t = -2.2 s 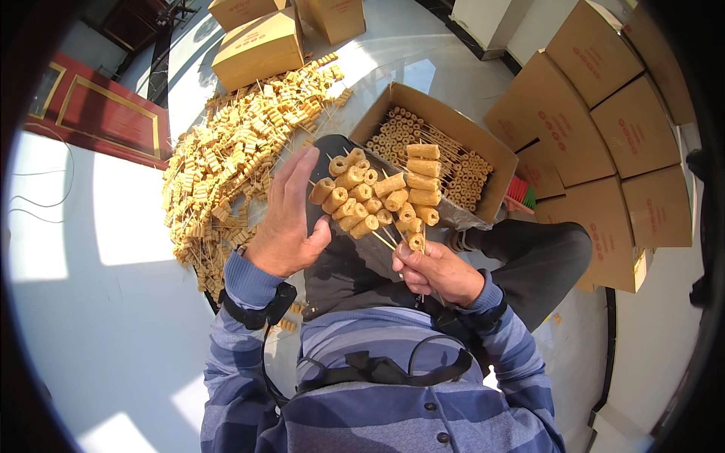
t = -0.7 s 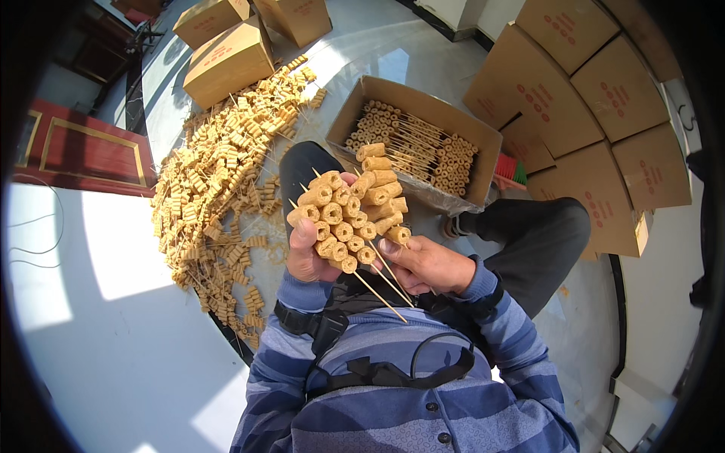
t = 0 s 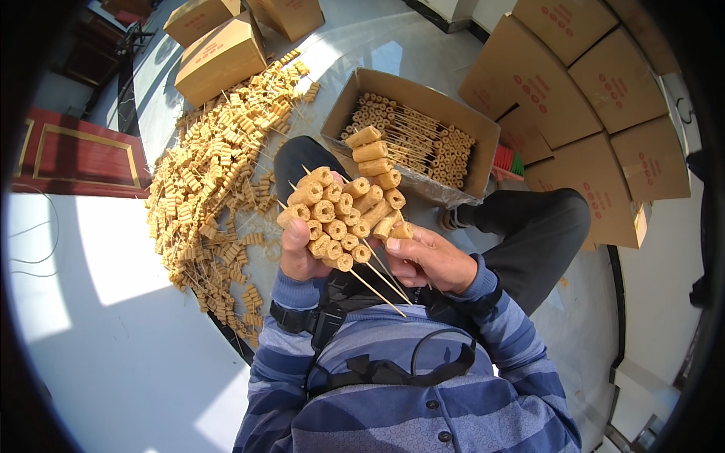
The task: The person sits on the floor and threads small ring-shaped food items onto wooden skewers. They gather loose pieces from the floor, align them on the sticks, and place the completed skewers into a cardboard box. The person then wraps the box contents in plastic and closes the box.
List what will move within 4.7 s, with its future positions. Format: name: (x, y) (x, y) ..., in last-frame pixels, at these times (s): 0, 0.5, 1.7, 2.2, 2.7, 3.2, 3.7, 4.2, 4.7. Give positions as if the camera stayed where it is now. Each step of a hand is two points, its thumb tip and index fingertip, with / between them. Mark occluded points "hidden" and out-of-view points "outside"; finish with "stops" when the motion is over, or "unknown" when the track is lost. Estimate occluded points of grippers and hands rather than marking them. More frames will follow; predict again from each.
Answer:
bunch of skewers with tan food rolls: (343, 211) (348, 210) (331, 214) (340, 211) (364, 174) (423, 139) (410, 166) stops
left hand: (287, 223)/(338, 178) (288, 209)/(332, 172) (277, 223)/(327, 179) (292, 211)/(356, 166) (330, 152)/(373, 134) (417, 160)/(446, 110) (399, 185)/(414, 150) (398, 181)/(417, 145) (394, 179)/(408, 145)
right hand: (386, 238)/(371, 244) (387, 229)/(391, 204) (403, 223)/(381, 221) (403, 235)/(374, 245) (419, 221)/(396, 218) (489, 162)/(476, 160) (425, 139)/(423, 148) (412, 166)/(423, 157) (408, 181)/(423, 160)

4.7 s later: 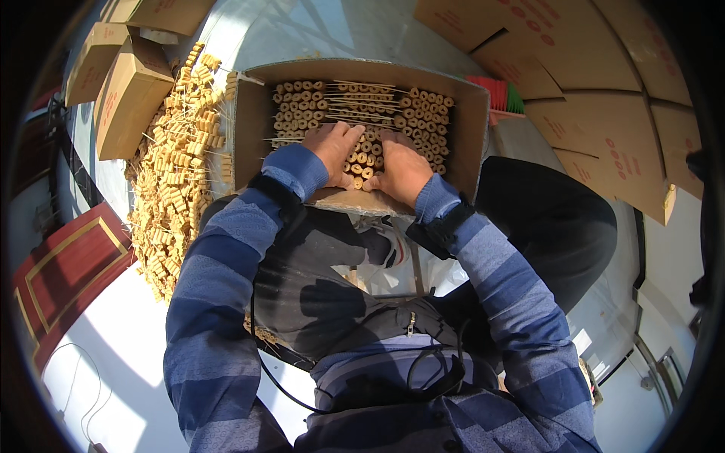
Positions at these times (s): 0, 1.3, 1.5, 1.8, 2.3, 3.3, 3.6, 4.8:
bunch of skewers with tan food rolls: hidden hidden hidden hidden hidden (291, 247) (278, 250) (227, 295)
left hand: (353, 185)/(360, 127) (283, 331)/(287, 329) (296, 326)/(303, 326) (302, 327)/(308, 333) (329, 302)/(332, 305) (317, 293)/(313, 291) (306, 288)/(308, 289) (277, 337)/(292, 321)
right hand: (371, 184)/(386, 143) (425, 102)/(433, 87) (431, 111)/(438, 96) (423, 136)/(429, 120) (432, 159)/(428, 146) (443, 171)/(431, 152) (417, 188)/(413, 168) (232, 327)/(243, 323)

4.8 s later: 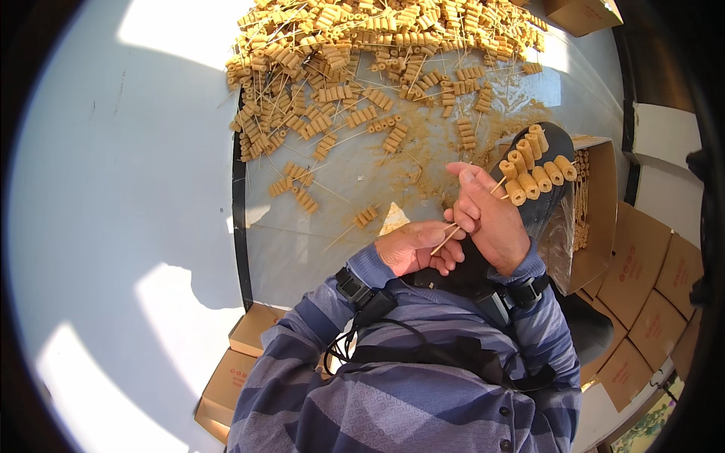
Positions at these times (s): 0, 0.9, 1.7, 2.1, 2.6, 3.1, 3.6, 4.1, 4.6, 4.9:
bunch of skewers with tan food rolls: (532, 170) (543, 176) (545, 181) (546, 183) (560, 190) (603, 235) (612, 288) (607, 285) stops
left hand: (427, 221)/(454, 228) (353, 183)/(352, 183) (375, 173)/(362, 165) (400, 157)/(399, 168) (526, 249)/(524, 241) (535, 304)/(537, 280) (634, 302)/(632, 230) (633, 260)/(624, 249) (624, 267)/(626, 250) (621, 268)/(619, 253)
right hand: (471, 171)/(452, 176) (516, 185)/(488, 191) (518, 194)/(491, 199) (515, 188)/(484, 186) (535, 225)/(512, 206) (588, 285)/(570, 278) (582, 309)/(561, 307) (584, 308)/(559, 298) (580, 298)/(576, 280) (579, 305)/(553, 316)

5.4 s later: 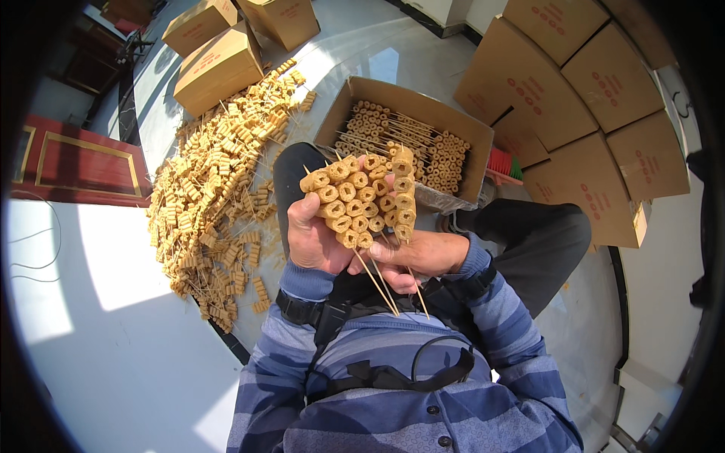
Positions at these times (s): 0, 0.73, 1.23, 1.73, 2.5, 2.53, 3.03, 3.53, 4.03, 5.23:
bunch of skewers with tan food rolls: (362, 202) (353, 186) (352, 185) (354, 184) (414, 132) (413, 134) (406, 134) (406, 137) stops
left hand: (308, 194)/(363, 160) (301, 188)/(342, 153) (308, 187)/(344, 157) (311, 178)/(360, 150) (411, 151)/(426, 101) (409, 153)/(427, 104) (399, 153)/(429, 115) (399, 154)/(424, 117) (401, 153)/(423, 117) (403, 157)/(420, 120)
right hand: (371, 242)/(360, 274) (410, 192)/(418, 190) (403, 212)/(402, 209) (395, 218)/(387, 213) (417, 227)/(418, 218) (416, 228)/(419, 219) (422, 237)/(427, 223) (422, 241)/(423, 229) (422, 240)/(420, 229) (419, 166)/(412, 157)

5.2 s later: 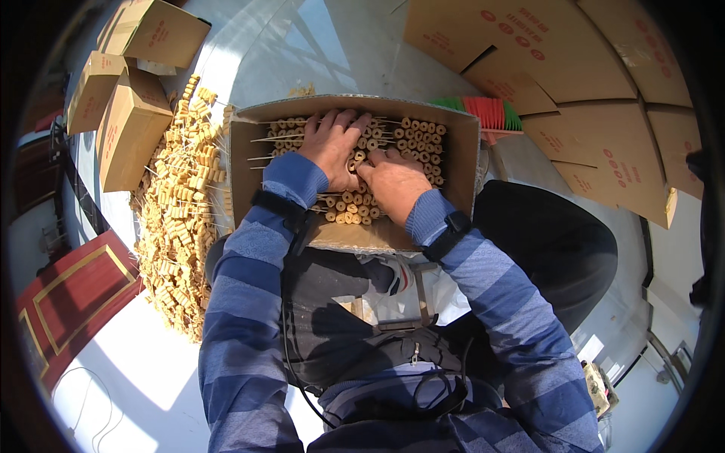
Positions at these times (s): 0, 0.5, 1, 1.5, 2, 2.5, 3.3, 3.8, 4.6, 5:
open cardboard box of skewers: (355, 173) (355, 173) (355, 173) (352, 161) stops
clear plastic sheet: (368, 254) (368, 254) (368, 254) (368, 254) (368, 254) (395, 209) (422, 220) (403, 206) stops
thin yellow strip: hidden hidden hidden hidden hidden hidden (439, 262) (354, 333) hidden hidden
left hand: (357, 175)/(363, 113) (335, 142)/(333, 120) (342, 152)/(327, 123) (254, 169)/(237, 169) (226, 172)/(227, 167) (266, 235)/(267, 225) (413, 259)/(409, 243) (332, 320)/(343, 283) (226, 307)/(228, 298) (199, 258)/(198, 246)
right hand: (380, 186)/(367, 173) (382, 185)/(366, 170) (395, 167)/(394, 152) (459, 184)/(454, 182) (480, 173)/(471, 174) (444, 179)/(437, 185) (475, 251)/(473, 255) (401, 335)/(412, 327) (501, 190)/(490, 175) (504, 179)/(499, 160)

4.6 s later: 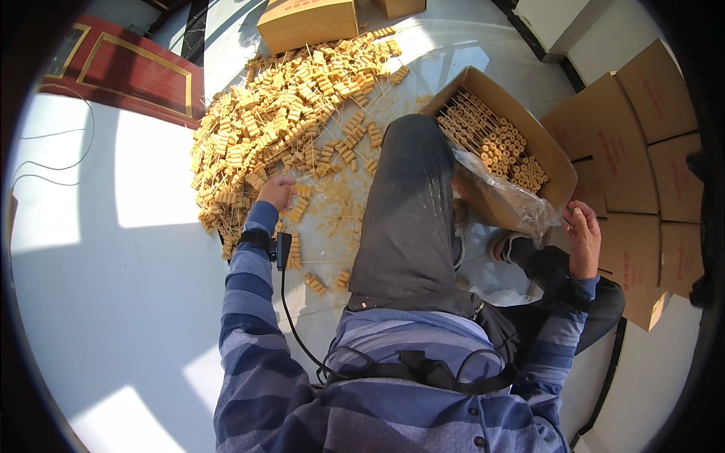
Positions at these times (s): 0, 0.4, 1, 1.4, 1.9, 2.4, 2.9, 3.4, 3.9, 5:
clear plastic sheet: (510, 200) (510, 200) (502, 206) (534, 205) (520, 179) (549, 187) (536, 175) (519, 181) (467, 146) (507, 164)
left hand: (289, 186)/(295, 181) (319, 126)/(323, 120) (448, 104)/(436, 79) (502, 199)/(507, 185) (501, 157)/(500, 151) (560, 192)/(565, 170) (565, 161)/(557, 162) (518, 194)/(537, 184) (444, 92)/(452, 89) (424, 94)/(422, 69)
right hand: (580, 209)/(574, 202) (578, 212)/(574, 207) (564, 210)/(558, 208) (596, 196)/(589, 192) (567, 184)/(559, 183) (552, 206)/(547, 209) (586, 187)/(564, 182) (538, 199)/(532, 199) (534, 208)/(535, 203) (598, 224)/(594, 218)

